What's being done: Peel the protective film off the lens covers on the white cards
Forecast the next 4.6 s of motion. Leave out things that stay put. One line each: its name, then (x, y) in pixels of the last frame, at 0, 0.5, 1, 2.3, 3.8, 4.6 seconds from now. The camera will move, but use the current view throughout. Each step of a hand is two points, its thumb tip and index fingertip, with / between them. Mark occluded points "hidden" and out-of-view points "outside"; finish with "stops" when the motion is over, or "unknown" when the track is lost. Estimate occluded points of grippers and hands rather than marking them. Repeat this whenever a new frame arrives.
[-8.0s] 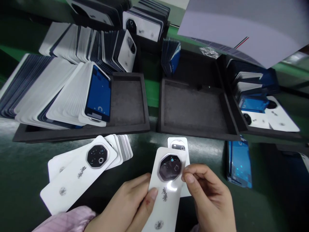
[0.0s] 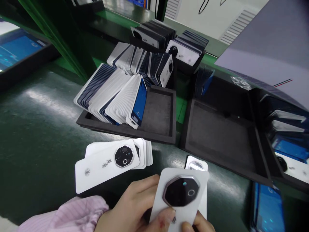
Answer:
white card with black lens cover: (175, 209) (181, 202) (174, 195) (186, 216) (198, 193) (212, 192)
white card with black lens cover: (106, 166) (106, 166) (106, 166) (106, 166) (111, 162) (177, 219)
left hand: (176, 212)/(192, 199) outside/(191, 217) (173, 196)/(174, 221) (181, 218)/(165, 231) (117, 165)/(119, 141) (176, 204)/(182, 204)

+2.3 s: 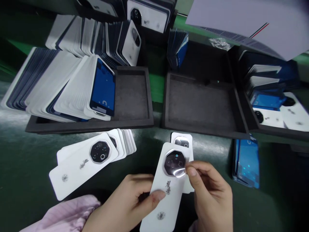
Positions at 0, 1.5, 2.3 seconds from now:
white card with black lens cover: (167, 189) (183, 164) (192, 160)
white card with black lens cover: (84, 165) (87, 160) (159, 193)
left hand: (164, 191)/(150, 207) (96, 162)/(91, 138) (157, 181)/(163, 179)
right hand: (185, 166)/(185, 169) (191, 153)/(192, 150) (169, 185)/(162, 168)

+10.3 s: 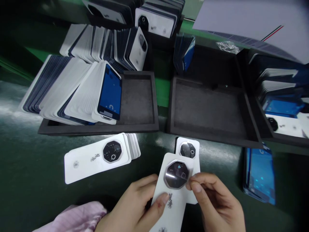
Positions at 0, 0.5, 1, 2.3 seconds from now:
white card with black lens cover: (170, 197) (171, 196) (185, 174) (200, 165)
white card with black lens cover: (96, 159) (96, 159) (96, 159) (190, 215)
left hand: (169, 195)/(182, 198) (167, 199)/(173, 200) (124, 174)/(128, 165) (181, 192)/(178, 193)
right hand: (190, 180)/(190, 186) (188, 177)/(189, 183) (192, 167)/(193, 178) (202, 197)/(190, 161)

